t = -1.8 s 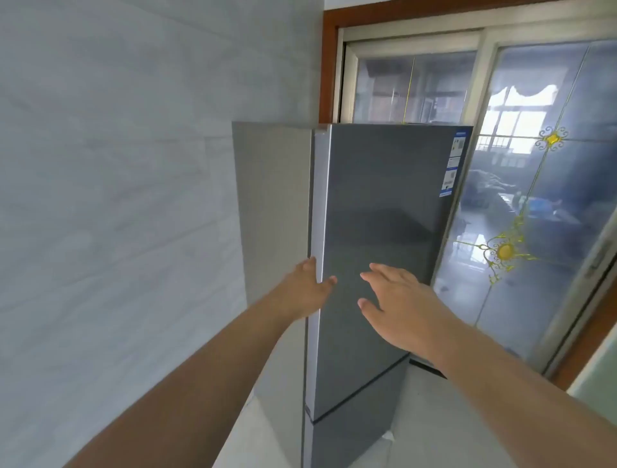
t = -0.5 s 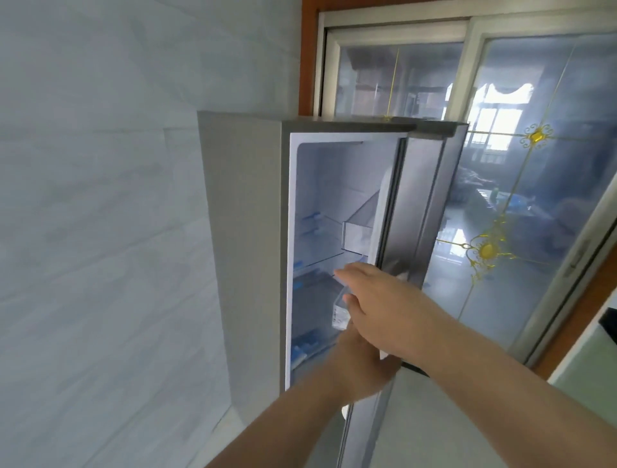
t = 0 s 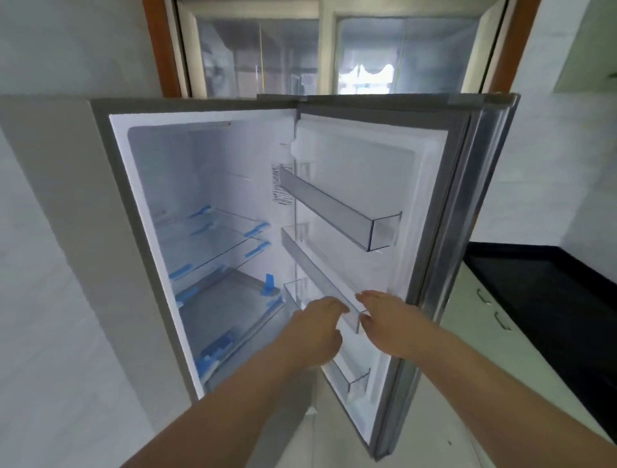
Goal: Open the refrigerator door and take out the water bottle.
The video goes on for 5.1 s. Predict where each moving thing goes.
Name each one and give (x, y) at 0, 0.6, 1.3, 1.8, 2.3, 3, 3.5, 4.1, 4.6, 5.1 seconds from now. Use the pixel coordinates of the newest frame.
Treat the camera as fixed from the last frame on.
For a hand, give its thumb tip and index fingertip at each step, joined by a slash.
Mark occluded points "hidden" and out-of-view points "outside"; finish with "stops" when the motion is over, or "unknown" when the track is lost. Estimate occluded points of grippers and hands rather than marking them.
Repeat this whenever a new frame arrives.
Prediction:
gray upper refrigerator door: (371, 256) (335, 279) stops
left hand: (338, 326)/(348, 302) (394, 274)/(410, 247) (408, 264)/(411, 233) (279, 331)/(261, 308) (241, 365)/(232, 372) (224, 380)/(238, 380) (230, 387)/(241, 385) (259, 363)/(256, 362) (261, 362)/(239, 347) (256, 360)/(234, 347)
right hand: (359, 311)/(358, 290) (453, 280)/(439, 258) (427, 237)/(434, 224) (316, 280)/(310, 264) (273, 315)/(271, 306) (286, 318)/(280, 340) (280, 332)/(270, 352) (275, 335)/(270, 330) (275, 343)/(264, 323) (275, 331)/(265, 318)

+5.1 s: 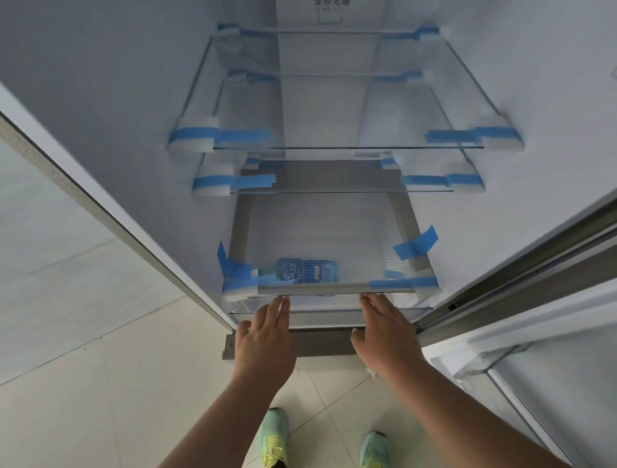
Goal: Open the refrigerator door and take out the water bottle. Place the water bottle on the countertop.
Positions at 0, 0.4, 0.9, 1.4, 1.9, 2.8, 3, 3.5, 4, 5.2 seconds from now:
clear refrigerator drawer: (326, 265) (326, 277) (329, 316) (329, 330) (329, 330) (329, 330) (329, 330) (329, 330) (329, 330) hidden
blue water bottle: (302, 271) (302, 271) (302, 271) (304, 312) (301, 321) (310, 324) (319, 314) (337, 313) (434, 283) hidden
left hand: (293, 335)/(284, 292) (289, 330)/(287, 296) (292, 358)/(289, 343) (278, 330)/(272, 300) (273, 351)/(273, 299) (292, 338)/(283, 292) (296, 330)/(285, 277) (320, 326)/(303, 255) (474, 336)/(454, 189) unknown
right hand: (354, 324)/(363, 289) (353, 326)/(361, 300) (367, 354)/(367, 337) (329, 329)/(333, 299) (327, 355)/(330, 296) (345, 346)/(339, 297) (355, 346)/(349, 294) (369, 380)/(363, 312) (418, 366)/(428, 278) unknown

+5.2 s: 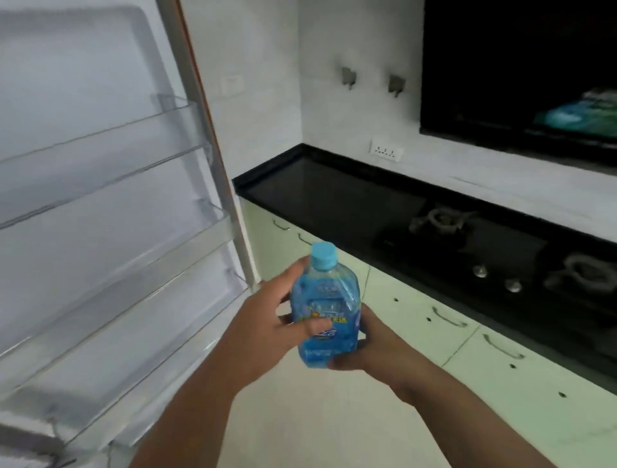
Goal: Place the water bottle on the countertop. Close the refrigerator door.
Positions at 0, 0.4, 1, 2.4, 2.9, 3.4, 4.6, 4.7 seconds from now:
blue water bottle: (326, 309) (433, 270) (387, 198) (336, 167) (340, 169) (338, 173) (339, 162) (339, 162)
left hand: (326, 317)/(313, 257) (443, 273)/(440, 221) (387, 194)/(388, 160) (339, 173)/(333, 162) (345, 172)/(338, 167) (346, 176)/(334, 171) (284, 184)/(261, 183) (272, 198)/(248, 197)
right hand: (329, 368)/(333, 310) (422, 323)/(426, 277) (380, 235)/(389, 210) (344, 156)/(337, 164) (348, 159)/(339, 167) (339, 165)/(345, 170) (279, 185)/(269, 169) (266, 195)/(256, 177)

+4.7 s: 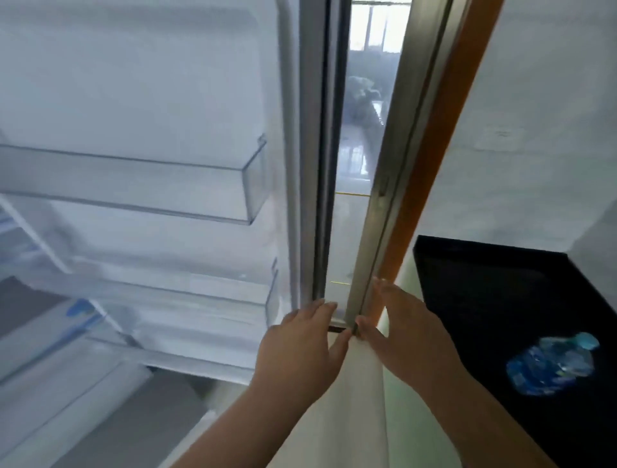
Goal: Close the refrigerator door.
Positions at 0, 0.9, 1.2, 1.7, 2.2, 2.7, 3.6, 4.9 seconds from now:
clear refrigerator drawer: (63, 400) (63, 400) (63, 400) (57, 414) (32, 382) (5, 366) outside outside
left hand: (350, 325)/(336, 294) outside outside outside outside outside outside (232, 369)/(241, 298)
right hand: (354, 313)/(372, 277) (9, 436)/(36, 372) (18, 438)/(37, 387) (39, 441)/(59, 399) (36, 384)/(39, 388) (33, 334)/(31, 353) outside (256, 414)/(353, 348)

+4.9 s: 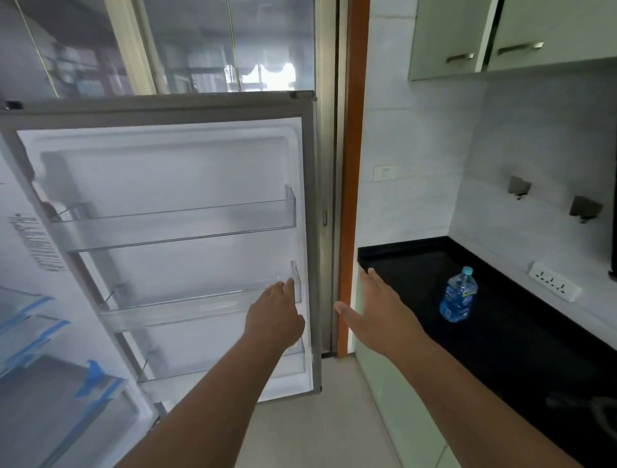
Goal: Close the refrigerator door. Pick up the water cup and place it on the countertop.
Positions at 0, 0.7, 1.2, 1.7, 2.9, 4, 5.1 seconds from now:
gray upper refrigerator door: (183, 261) (194, 284) (173, 324) (58, 364) (1, 330) hidden hidden
left hand: (299, 315)/(289, 278) (267, 364)/(258, 351) outside/(151, 451) outside outside (392, 422)/(399, 394) unknown
right hand: (335, 298)/(363, 263) (286, 277)/(323, 223) (226, 373)/(254, 307) outside/(11, 465) outside outside unknown

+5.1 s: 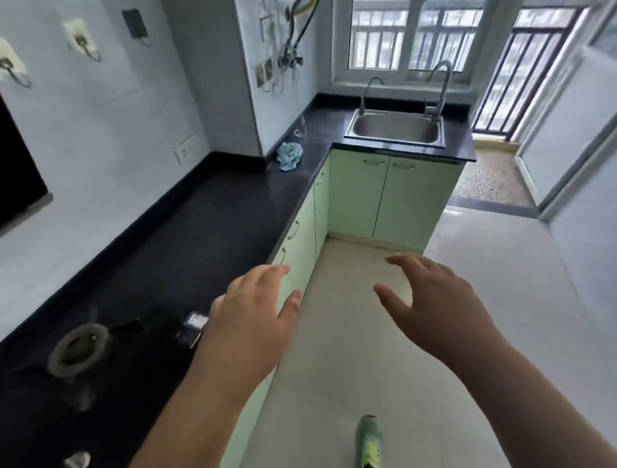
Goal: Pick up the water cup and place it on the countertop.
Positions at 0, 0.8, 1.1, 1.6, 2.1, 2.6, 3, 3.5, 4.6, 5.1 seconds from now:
small clear glass cup: (299, 130) (299, 130) (299, 130) (299, 130) (299, 130) (302, 130) (309, 133) (324, 73) (378, 162) (446, 278)
left hand: (298, 289)/(289, 264) (378, 149)/(370, 145) (375, 109)/(370, 106) (355, 92)/(349, 92) (322, 107)/(311, 114) (304, 128)/(298, 131) (306, 128)/(307, 133) (321, 66)/(322, 70) (403, 157)/(392, 162) (487, 274)/(473, 285)
right hand: (377, 286)/(387, 262) (423, 153)/(426, 146) (410, 111)/(415, 106) (381, 90)/(383, 89) (335, 104)/(333, 103) (307, 125)/(305, 122) (311, 129)/(308, 126) (330, 71)/(323, 62) (401, 150)/(388, 146) (469, 257)/(465, 264)

